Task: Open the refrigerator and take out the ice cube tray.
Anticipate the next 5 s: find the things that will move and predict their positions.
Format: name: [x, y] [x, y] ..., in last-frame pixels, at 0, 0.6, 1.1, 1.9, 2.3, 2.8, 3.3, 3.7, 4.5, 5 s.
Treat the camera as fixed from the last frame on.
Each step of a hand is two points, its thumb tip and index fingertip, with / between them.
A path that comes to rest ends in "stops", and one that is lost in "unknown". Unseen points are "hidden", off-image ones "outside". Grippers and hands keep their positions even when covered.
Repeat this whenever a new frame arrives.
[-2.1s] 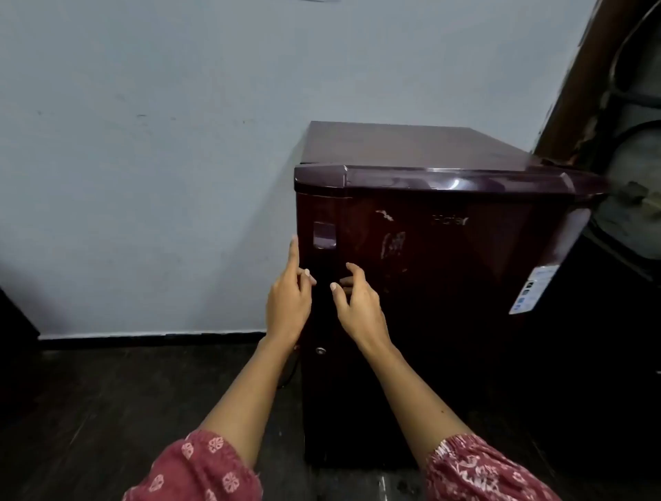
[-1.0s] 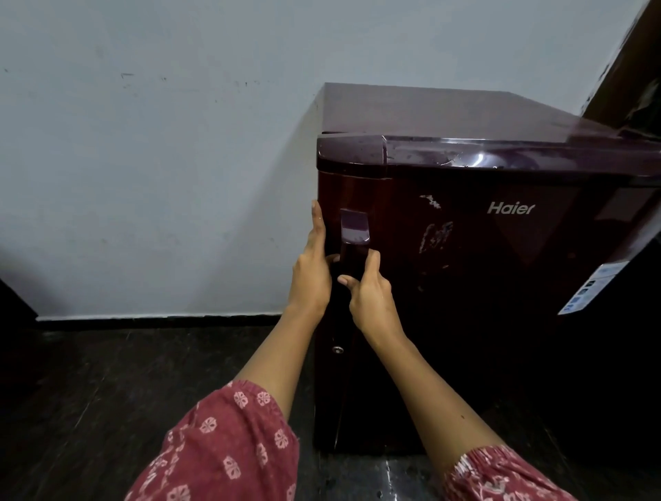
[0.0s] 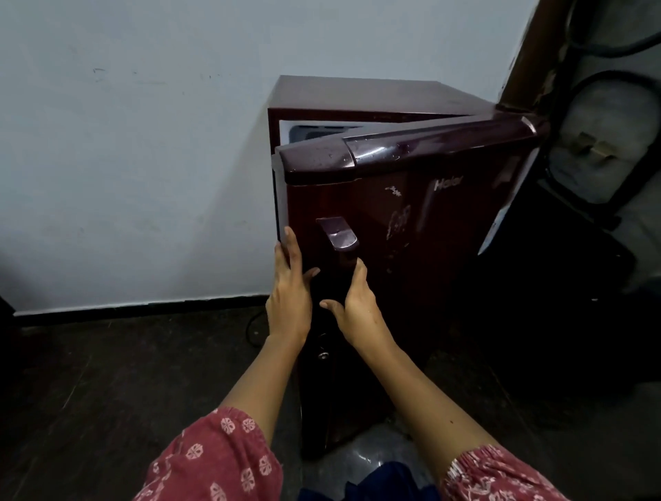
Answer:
maroon refrigerator door: [398, 269] [445, 351] [498, 373] [591, 378] [596, 369] [623, 368] [554, 336] stops
left hand: [307, 266]/[282, 228] [433, 364]/[373, 314] [525, 453]/[507, 388] outside outside outside [515, 330]/[507, 286] [409, 269]/[397, 236] [357, 190]/[345, 171] [355, 172]/[325, 155]
right hand: [322, 300]/[352, 253] [450, 386]/[486, 320] [599, 456]/outside outside outside outside [551, 350]/[563, 311] [434, 278]/[446, 252] [383, 190]/[396, 175] [376, 177]/[401, 155]

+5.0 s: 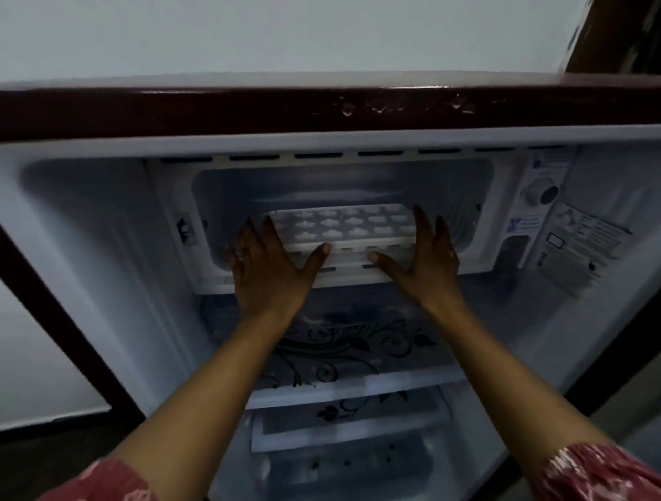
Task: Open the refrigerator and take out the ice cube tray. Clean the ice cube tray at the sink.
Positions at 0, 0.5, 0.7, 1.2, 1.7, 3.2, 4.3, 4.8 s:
white ice cube tray: [341, 225] [342, 228] [347, 232] [369, 333] outside hidden hidden hidden
left hand: [324, 244]/[261, 211] [316, 246]/[274, 221] [318, 252]/[275, 222] [321, 369]/[252, 304] outside unknown
right hand: [371, 250]/[417, 200] [386, 245]/[406, 212] [397, 255]/[417, 221] [435, 398]/[471, 336] outside unknown

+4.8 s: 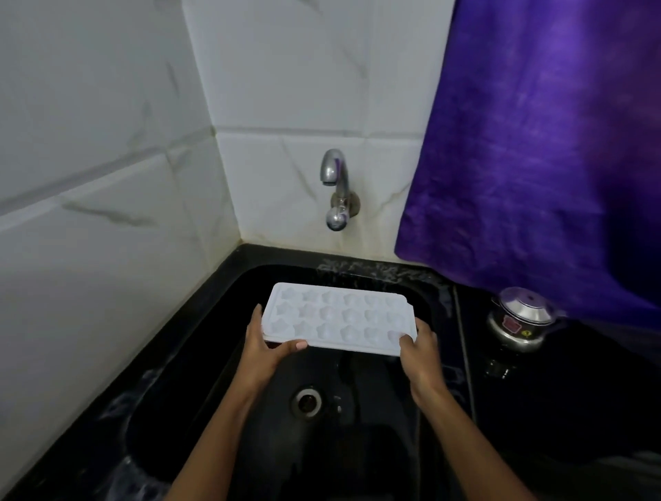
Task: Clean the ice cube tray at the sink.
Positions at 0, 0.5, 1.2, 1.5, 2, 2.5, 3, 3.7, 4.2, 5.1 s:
white ice cube tray: [339, 318] [328, 301] [335, 301] [340, 301] [346, 301] [364, 305] [335, 289] [338, 316] [327, 314] [341, 306]
left hand: [312, 341]/[271, 301] [268, 312]/[269, 298] [280, 302]/[281, 290] [286, 301]/[288, 289] [291, 303]/[293, 291] [312, 303]/[313, 292] [286, 300]/[283, 288] [284, 324]/[284, 311] [276, 328]/[282, 325] [290, 313]/[301, 312]
right hand: [401, 335]/[403, 315] [371, 277]/[391, 254] [344, 230]/[331, 210] [344, 231]/[331, 211] [341, 230]/[329, 212] [335, 223]/[331, 213] [339, 247]/[339, 213] [278, 322]/[290, 318] [332, 323]/[338, 314] [288, 304]/[307, 305]

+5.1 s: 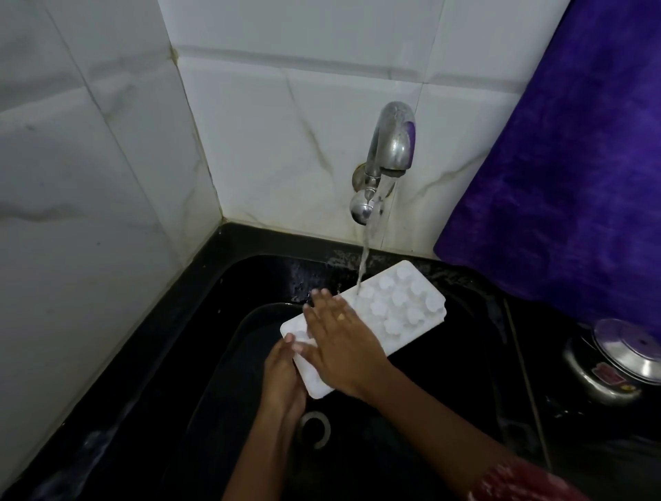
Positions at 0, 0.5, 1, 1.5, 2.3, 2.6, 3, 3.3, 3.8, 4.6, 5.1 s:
white ice cube tray: [364, 325] [322, 319] [318, 337] [316, 345] [354, 338] [384, 338] [389, 310] [352, 293] [294, 307] [396, 329] [352, 335]
left hand: [295, 334]/[310, 333] [251, 339]/[258, 339] [226, 343]/[267, 340] [250, 360]/[257, 358] [287, 348]/[284, 314] [317, 345]/[312, 308] [324, 318]/[315, 283] [286, 303]/[276, 272] [217, 319]/[226, 299] [310, 332]/[326, 316] [264, 335]/[279, 318]
right hand: [296, 332]/[317, 321] [353, 320]/[352, 278] [363, 314]/[371, 283] [377, 340]/[366, 314] [420, 364]/[423, 334] [450, 375]/[459, 342] [458, 341]/[467, 308] [421, 317]/[430, 287] [360, 327]/[371, 295] [469, 364]/[476, 331] [399, 258]/[408, 215]

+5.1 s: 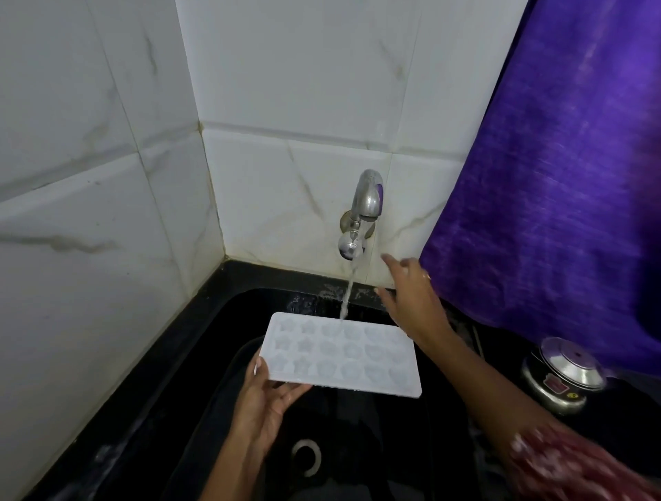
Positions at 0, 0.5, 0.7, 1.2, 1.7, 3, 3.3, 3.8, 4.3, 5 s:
white ice cube tray: [340, 353] [326, 350] [324, 350] [320, 348] [314, 350] [314, 348] [313, 347] [315, 347] [320, 346] [320, 342]
left hand: [264, 353]/[276, 339] [247, 354]/[262, 340] [246, 354]/[260, 340] [243, 353]/[253, 340] [231, 358]/[245, 341] [230, 350]/[246, 336] [229, 351]/[243, 336] [232, 349]/[247, 333] [239, 347]/[254, 333] [241, 347]/[253, 333]
right hand: [378, 286]/[384, 251] [344, 247]/[342, 228] [340, 250]/[337, 235] [377, 278]/[363, 254] [365, 343]/[364, 324] [366, 335]/[362, 334] [370, 327]/[374, 316] [346, 335]/[343, 324] [344, 329]/[351, 323] [333, 330]/[336, 315]

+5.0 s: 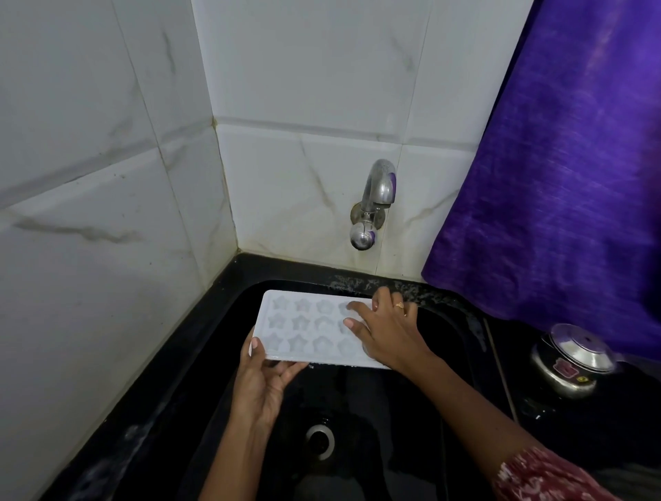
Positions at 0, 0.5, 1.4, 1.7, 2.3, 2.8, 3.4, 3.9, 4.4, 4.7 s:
white ice cube tray: [334, 329] [335, 328] [337, 326] [340, 328] [340, 329] [345, 326] [348, 326] [347, 329] stops
left hand: [259, 333]/[269, 320] [259, 330]/[270, 317] [262, 330]/[273, 317] [267, 330]/[278, 316] [266, 331]/[278, 318] [272, 331]/[283, 317] [274, 329]/[286, 315] [274, 335]/[284, 323] stops
right hand: [348, 316]/[349, 303] [346, 315]/[349, 309] [342, 307]/[344, 295] [327, 315]/[328, 305] [324, 312]/[330, 304] [315, 311]/[317, 298] [312, 308]/[317, 297] [306, 304]/[311, 292] [291, 313]/[294, 301] [285, 312]/[291, 297]

